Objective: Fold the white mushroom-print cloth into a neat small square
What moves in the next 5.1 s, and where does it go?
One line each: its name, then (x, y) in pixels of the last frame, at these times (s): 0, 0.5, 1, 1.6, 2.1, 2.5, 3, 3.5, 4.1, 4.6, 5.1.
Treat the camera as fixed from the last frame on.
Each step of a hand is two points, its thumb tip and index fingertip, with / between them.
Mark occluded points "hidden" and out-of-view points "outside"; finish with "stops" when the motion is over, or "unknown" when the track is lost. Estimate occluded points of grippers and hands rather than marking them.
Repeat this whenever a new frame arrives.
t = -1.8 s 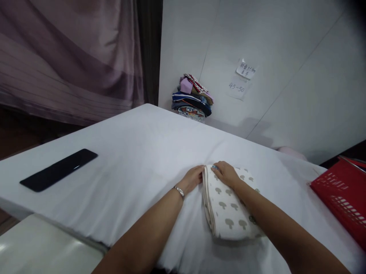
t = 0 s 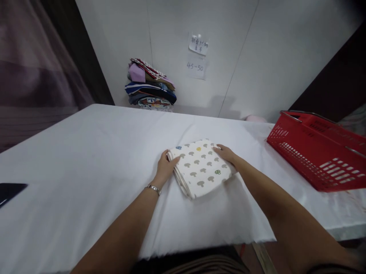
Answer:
left hand: (179, 157)/(168, 149) (179, 156)/(169, 150) (174, 165)/(175, 166) (174, 162)/(177, 166) (174, 163)/(175, 164) (175, 164)/(176, 165) (174, 160)/(175, 162) (172, 157)/(169, 156) (171, 156)/(166, 154) (178, 162)/(171, 161) (178, 166)/(170, 162)
right hand: (213, 148)/(216, 145) (237, 178)/(235, 172) (182, 169)/(182, 172) (185, 167)/(183, 171) (184, 168)/(184, 172) (196, 159)/(195, 160) (218, 156)/(219, 153) stops

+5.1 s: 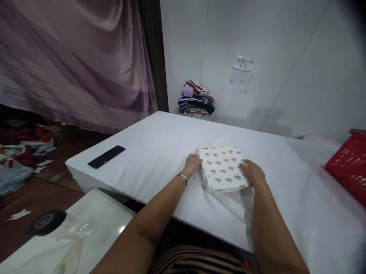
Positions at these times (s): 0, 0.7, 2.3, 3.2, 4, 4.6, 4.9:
left hand: (202, 160)/(197, 157) (205, 170)/(198, 162) (199, 154)/(199, 157) (201, 151)/(198, 154) (201, 154)/(196, 151) (208, 173)/(206, 170) (206, 174)/(205, 170)

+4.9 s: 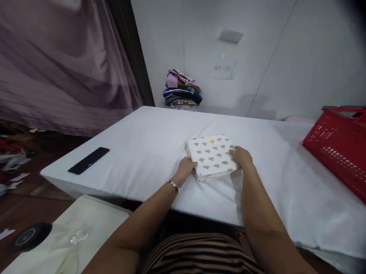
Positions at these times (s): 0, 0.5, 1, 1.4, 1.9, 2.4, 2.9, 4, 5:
left hand: (197, 164)/(195, 161) (195, 156)/(193, 159) (193, 145)/(191, 147) (194, 144)/(193, 144) (190, 144)/(190, 143) (189, 145)/(189, 144) unknown
right hand: (231, 150)/(235, 148) (210, 155)/(209, 148) (197, 162)/(195, 161) (197, 162)/(195, 161) (197, 161)/(193, 158) (184, 174)/(187, 158) (182, 177)/(182, 162) (183, 175)/(178, 163) (214, 138)/(217, 133)

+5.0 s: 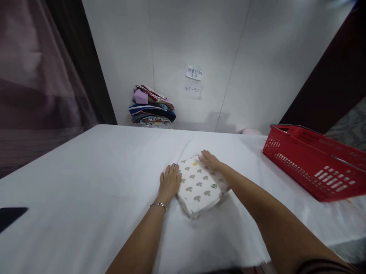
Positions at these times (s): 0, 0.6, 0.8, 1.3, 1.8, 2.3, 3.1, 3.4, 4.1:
white mushroom-print cloth: (200, 184) (203, 182) (203, 181) (214, 174) (219, 175) stops
left hand: (179, 174)/(178, 166) (180, 173)/(179, 165) (184, 174)/(182, 166) (206, 195)/(208, 183) (204, 192)/(208, 186) (206, 192)/(210, 189) (206, 192)/(209, 189) (206, 190)/(207, 190) (187, 176)/(191, 174)
right hand: (199, 159)/(201, 153) (225, 168)/(223, 169) (227, 172)/(226, 175) (234, 163)/(236, 160) (232, 205)/(226, 197) (223, 200)/(222, 200) (221, 204)/(218, 200) (223, 201)/(220, 200) (217, 199)/(217, 200)

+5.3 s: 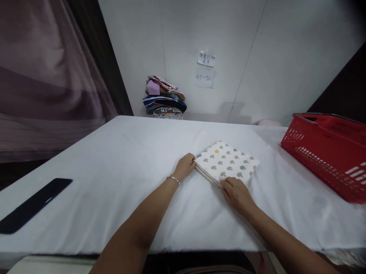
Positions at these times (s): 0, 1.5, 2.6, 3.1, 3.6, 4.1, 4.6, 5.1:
white mushroom-print cloth: (226, 163) (228, 163) (218, 165) (212, 163) (211, 164) stops
left hand: (192, 163)/(195, 162) (212, 164)/(208, 155) (201, 157)/(198, 157) (200, 163)/(193, 154) (201, 167)/(197, 159) (202, 166)/(198, 158) (203, 150)/(196, 144) (203, 150)/(196, 144)

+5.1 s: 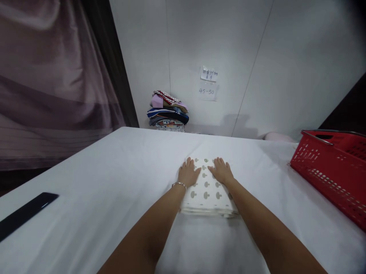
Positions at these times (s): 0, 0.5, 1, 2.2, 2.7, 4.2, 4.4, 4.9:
white mushroom-print cloth: (207, 186) (207, 186) (205, 185) (208, 194) stops
left hand: (200, 169)/(193, 161) (199, 169)/(194, 160) (194, 174)/(189, 167) (181, 214)/(182, 208) (180, 214)/(181, 212) stops
right hand: (209, 167)/(215, 160) (209, 177)/(213, 167) (209, 183)/(213, 172) (194, 213)/(190, 208) (193, 211)/(190, 209) (192, 223)/(185, 215) (188, 219)/(184, 222) (188, 215)/(185, 221)

